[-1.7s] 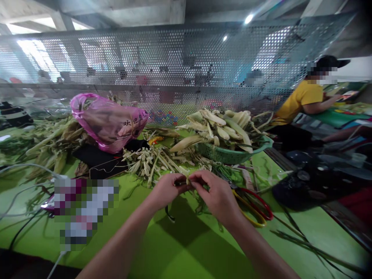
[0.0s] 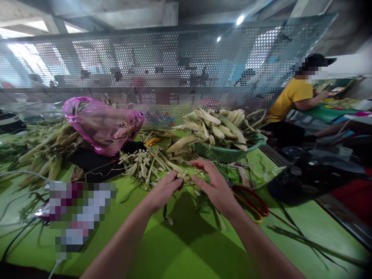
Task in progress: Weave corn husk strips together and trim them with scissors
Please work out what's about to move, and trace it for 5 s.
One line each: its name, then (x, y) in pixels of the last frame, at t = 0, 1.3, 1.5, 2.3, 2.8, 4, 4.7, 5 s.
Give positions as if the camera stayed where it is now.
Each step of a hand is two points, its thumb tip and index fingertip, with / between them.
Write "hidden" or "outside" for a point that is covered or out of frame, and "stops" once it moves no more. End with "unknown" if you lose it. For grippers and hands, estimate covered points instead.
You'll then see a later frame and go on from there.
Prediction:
woven corn husk strip piece: (186, 178) (193, 188) (188, 176) (178, 170) (189, 178) (192, 187) (180, 173) (180, 173)
left hand: (183, 179)/(184, 183) (197, 195)/(197, 199) (189, 179)/(190, 182) (178, 171)/(174, 177) (190, 182)/(192, 183) (196, 193)/(197, 196) (182, 173)/(184, 174) (183, 173)/(184, 172)
right hand: (194, 175)/(191, 164) (196, 172)/(198, 172) (200, 169)/(201, 168) (195, 173)/(202, 182) (193, 174)/(192, 174) (191, 180)/(193, 180) (199, 170)/(201, 161) (187, 181)/(185, 182)

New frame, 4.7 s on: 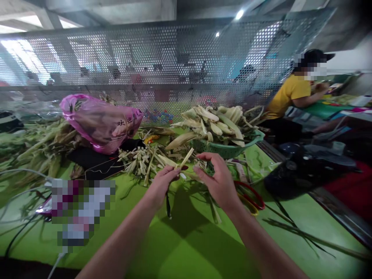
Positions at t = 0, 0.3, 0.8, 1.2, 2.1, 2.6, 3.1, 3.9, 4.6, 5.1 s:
woven corn husk strip piece: (179, 169) (178, 168) (176, 168) (177, 168) (175, 168) (179, 168) (188, 174) (188, 174) (191, 172) (187, 171)
left hand: (181, 169)/(183, 170) (181, 169)/(183, 167) (180, 168)/(181, 165) (181, 168)/(183, 165) (180, 167)/(179, 165) (178, 165)/(184, 169) (193, 179)/(192, 181) (192, 179)/(193, 185) (189, 175)/(188, 176) (185, 175)/(185, 175)
right hand: (197, 165)/(200, 156) (185, 177)/(184, 177) (183, 179)/(182, 176) (179, 179)/(184, 181) (181, 187)/(181, 191) (188, 168)/(184, 168) (193, 167)/(194, 170) (191, 169)/(190, 170) (194, 167)/(191, 168) (188, 174)/(190, 172)

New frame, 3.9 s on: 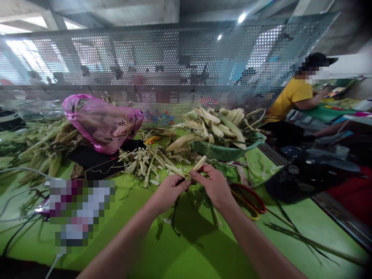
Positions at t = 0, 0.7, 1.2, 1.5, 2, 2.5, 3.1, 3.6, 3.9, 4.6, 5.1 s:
left hand: (192, 181)/(193, 187) (189, 177)/(188, 178) (186, 177)/(185, 177) (187, 174)/(186, 172) (187, 175)/(184, 174) (187, 175)/(183, 175) (185, 174)/(180, 178) (185, 175)/(185, 177) (186, 175)/(187, 175) (185, 178)/(186, 176) (185, 173)/(185, 177)

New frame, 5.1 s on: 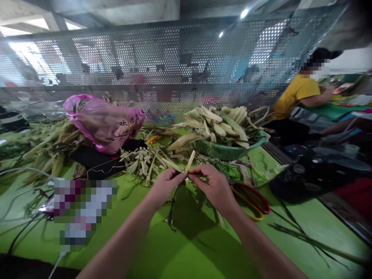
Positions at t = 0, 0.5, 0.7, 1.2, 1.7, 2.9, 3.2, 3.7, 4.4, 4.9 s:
left hand: (187, 173)/(187, 177) (192, 179)/(195, 176) (192, 180)/(195, 177) (195, 185)/(195, 187) (193, 180)/(191, 183) (182, 170)/(179, 176) (180, 168)/(180, 173) (186, 173)/(187, 177) (182, 168)/(179, 171) (181, 169)/(180, 172)
right hand: (191, 174)/(189, 173) (194, 172)/(193, 173) (194, 171)/(195, 173) (192, 173)/(194, 174) (196, 169)/(197, 165) (188, 178)/(184, 179) (186, 179)/(184, 176) (192, 172)/(192, 173) (182, 181)/(187, 181) (186, 178)/(190, 182)

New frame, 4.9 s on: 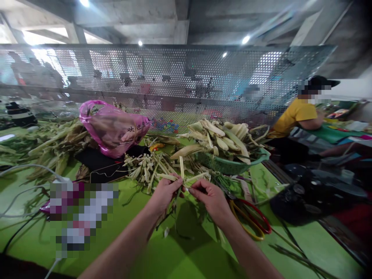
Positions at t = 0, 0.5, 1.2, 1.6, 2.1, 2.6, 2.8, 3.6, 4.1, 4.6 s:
woven corn husk strip piece: (183, 183) (186, 183) (192, 188) (193, 191) (187, 183) (187, 185) (191, 185) (189, 184) (188, 183) (193, 186)
left hand: (185, 179)/(183, 182) (187, 181)/(185, 184) (195, 190)/(191, 191) (195, 195)/(195, 196) (189, 181)/(186, 185) (187, 180)/(185, 187) (191, 185)/(190, 189) (192, 188)/(188, 187) (189, 182)/(188, 187) (194, 187)/(193, 192)
right hand: (189, 188)/(192, 192) (195, 184)/(193, 182) (197, 182)/(203, 184) (193, 184)/(197, 188) (194, 183)/(195, 185) (191, 187)/(191, 189) (195, 183)/(193, 182) (190, 189)/(193, 189) (193, 187)/(192, 188) (195, 183)/(195, 183)

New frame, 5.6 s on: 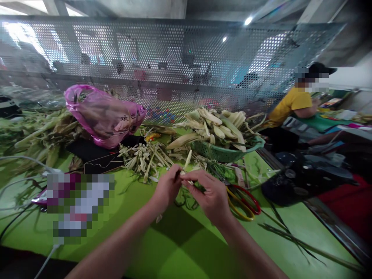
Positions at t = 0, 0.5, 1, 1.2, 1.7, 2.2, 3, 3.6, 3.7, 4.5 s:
left hand: (185, 179)/(183, 178) (184, 173)/(184, 173) (184, 168)/(184, 172) (189, 171)/(188, 175) (185, 169)/(185, 172) (182, 174)/(182, 178) (186, 170)/(186, 180) (188, 171)/(189, 177) (189, 173)/(190, 178) (184, 180)/(183, 177)
right hand: (186, 182)/(181, 179) (191, 174)/(185, 173) (188, 179)/(182, 175) (190, 173)/(190, 176) (187, 174)/(187, 174) (190, 175)/(188, 173) (190, 174)/(191, 177) (190, 171)/(188, 168) (190, 173)/(185, 171) (192, 175)/(190, 176)

